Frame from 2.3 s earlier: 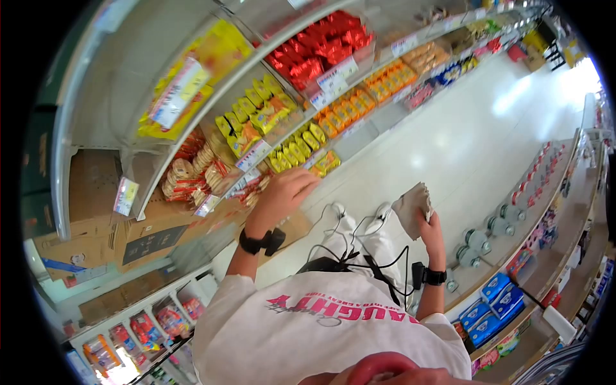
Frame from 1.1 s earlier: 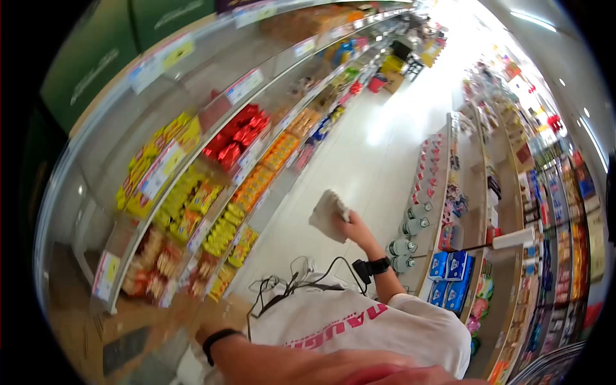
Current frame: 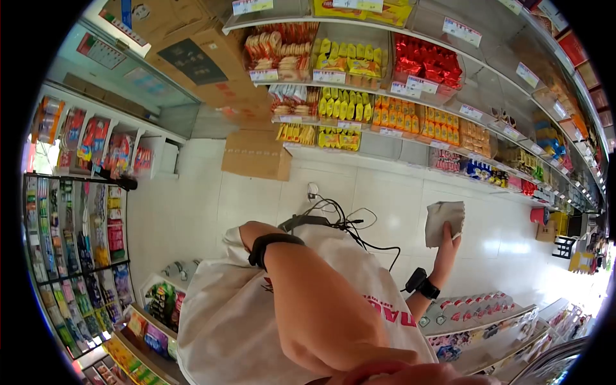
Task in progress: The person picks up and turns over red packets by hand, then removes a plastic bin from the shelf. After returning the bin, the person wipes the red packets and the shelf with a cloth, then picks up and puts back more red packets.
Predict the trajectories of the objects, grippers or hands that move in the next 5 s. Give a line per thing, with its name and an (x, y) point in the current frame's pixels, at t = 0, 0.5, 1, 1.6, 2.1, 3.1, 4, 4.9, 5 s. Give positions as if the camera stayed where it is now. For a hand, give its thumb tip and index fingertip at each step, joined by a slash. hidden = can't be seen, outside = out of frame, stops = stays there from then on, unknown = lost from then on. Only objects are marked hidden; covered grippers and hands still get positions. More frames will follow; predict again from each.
grey cleaning cloth: (444, 221) (438, 226) (404, 205) (413, 230) (468, 278) (517, 264) (541, 266) (568, 225) (568, 221)
left hand: (330, 373)/(400, 376) (258, 359)/(293, 375) (195, 321)/(203, 345) (191, 294)/(204, 325) (426, 376)/outside (565, 239)/(581, 249) (582, 275)/(588, 280) (598, 203)/(606, 210) (599, 198)/(607, 204)
right hand: (447, 222)/(450, 217) (442, 227)/(447, 221) (407, 208)/(412, 203) (418, 233)/(418, 229) (472, 282)/(471, 277) (521, 267)/(517, 268) (544, 268)/(541, 267) (570, 227)/(567, 227) (571, 221)/(568, 221)

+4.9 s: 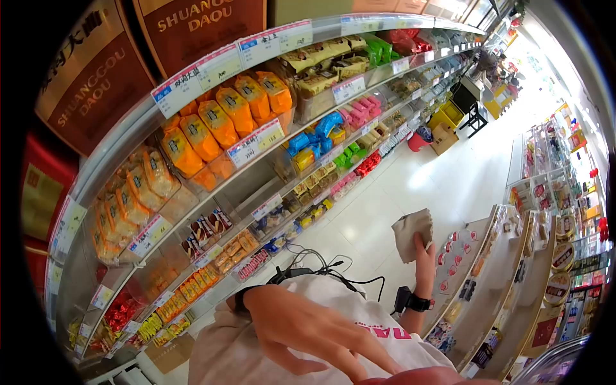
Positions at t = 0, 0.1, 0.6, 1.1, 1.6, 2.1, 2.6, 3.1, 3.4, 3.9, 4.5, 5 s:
grey cleaning cloth: (412, 234) (409, 223) (413, 161) (409, 123) (406, 141) (438, 138) (443, 106) (445, 104) (454, 106) (460, 107) (455, 85) (443, 78)
left hand: (331, 365)/(374, 384) (329, 348)/(374, 364) (445, 209)/(476, 184) (481, 167)/(481, 156) (385, 210)/(384, 203) (385, 202)/(380, 196) (427, 137)/(421, 136) (437, 109)/(432, 108) (437, 108)/(433, 108) (443, 109)/(440, 110) (452, 61)/(448, 49) (444, 58)/(441, 42)
right hand: (419, 234)/(416, 231) (414, 222)/(411, 219) (416, 163)/(412, 161) (408, 124)/(403, 123) (404, 139)/(398, 141) (436, 138)/(430, 136) (438, 108)/(433, 108) (441, 107)/(436, 105) (451, 108)/(446, 107) (458, 109)/(453, 108) (453, 87)/(448, 86) (441, 80)/(435, 79)

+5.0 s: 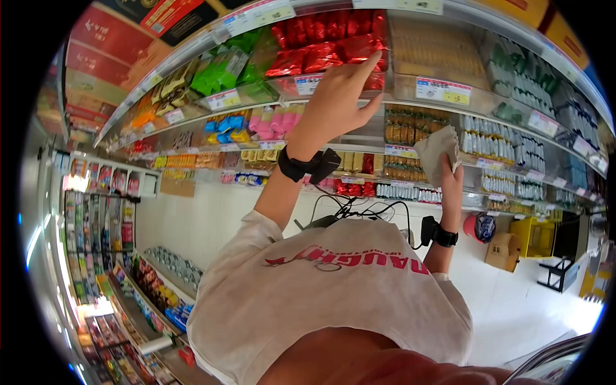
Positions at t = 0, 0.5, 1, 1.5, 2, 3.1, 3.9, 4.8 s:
grey cleaning cloth: (437, 154) (398, 151) (219, 188) (157, 214) (144, 160) (147, 148) stops
left hand: (380, 97)/(382, 54) (239, 153)/(237, 138) (158, 233)/(155, 225) (157, 220)/(150, 211) (126, 203)/(125, 200) (133, 156)/(136, 153) (138, 146)/(141, 146) (134, 142)/(136, 140)
right hand: (445, 156)/(445, 150) (400, 147)/(402, 142) (214, 188)/(226, 179) (160, 212)/(164, 210) (146, 160)/(146, 154) (142, 151)/(145, 152) (143, 144)/(147, 142) (137, 141)/(141, 139)

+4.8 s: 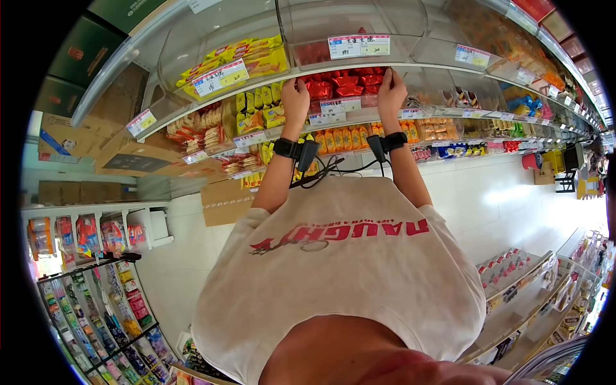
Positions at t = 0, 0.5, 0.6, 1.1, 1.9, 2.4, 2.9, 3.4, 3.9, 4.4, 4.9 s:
clear plastic bin of small red packets: (344, 86) (341, 89) (341, 89) (338, 85) (341, 83) (346, 91) (347, 106) (349, 119) (364, 148) (465, 215) (522, 258)
left hand: (301, 79)/(300, 77) (300, 77)/(296, 70) (301, 75)/(296, 69) (297, 69)/(291, 63) (296, 69)/(296, 64) (300, 81)/(297, 74) (299, 101)/(298, 92) (295, 126)/(292, 114) (310, 160)/(311, 139) (447, 224)/(440, 195) (525, 252)/(521, 232)
right hand: (389, 70)/(388, 69) (388, 81)/(390, 76) (386, 79)/(386, 79) (389, 72)/(387, 70) (394, 64)/(395, 65) (398, 78)/(398, 74) (404, 101)/(403, 95) (407, 127)/(408, 117) (427, 177)/(427, 165) (499, 248)/(498, 238) (526, 290)/(526, 285)

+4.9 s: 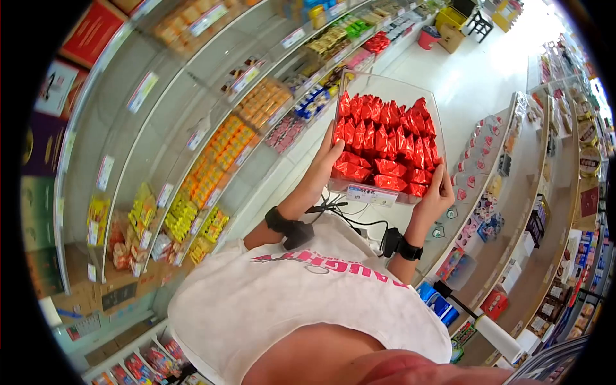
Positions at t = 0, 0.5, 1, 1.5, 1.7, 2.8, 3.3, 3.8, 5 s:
clear plastic bin of small red packets: (387, 140) (448, 56) (448, 21) outside outside outside outside stops
left hand: (342, 138)/(336, 121) (420, 40)/(415, 39) (427, 12)/(419, 12) outside outside outside outside outside outside
right hand: (441, 167)/(441, 159) (490, 86)/(488, 85) (478, 34)/(476, 35) outside outside outside outside outside outside

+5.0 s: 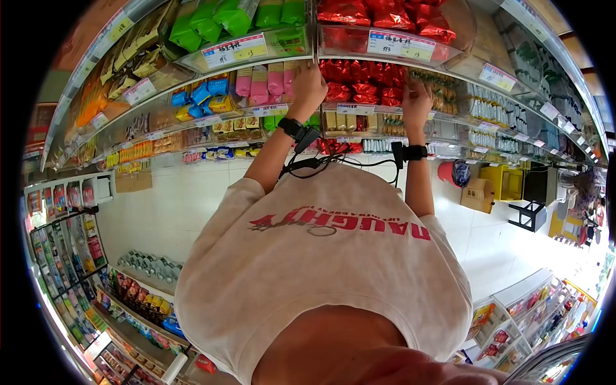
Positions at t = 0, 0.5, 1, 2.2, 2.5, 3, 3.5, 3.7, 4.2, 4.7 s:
clear plastic bin of large red packets: (387, 19) (387, 19) (387, 19) (387, 19) (386, 7) stops
left hand: (317, 77)/(313, 63) (324, 77)/(316, 65) (333, 84)/(325, 84) (352, 76)/(314, 38) (359, 75)/(316, 43) (347, 28)/(318, 16) (350, 24)/(320, 10) (360, 26)/(324, 10) (364, 31)/(323, 12) (361, 44)/(325, 16)
right hand: (406, 87)/(409, 77) (411, 87)/(416, 81) (441, 72)/(436, 67) (435, 58)/(448, 49) (436, 52)/(441, 46) (445, 47)/(443, 45) (444, 40)/(443, 40) (446, 39)/(442, 42) (448, 45)/(444, 41) (447, 51)/(443, 44)

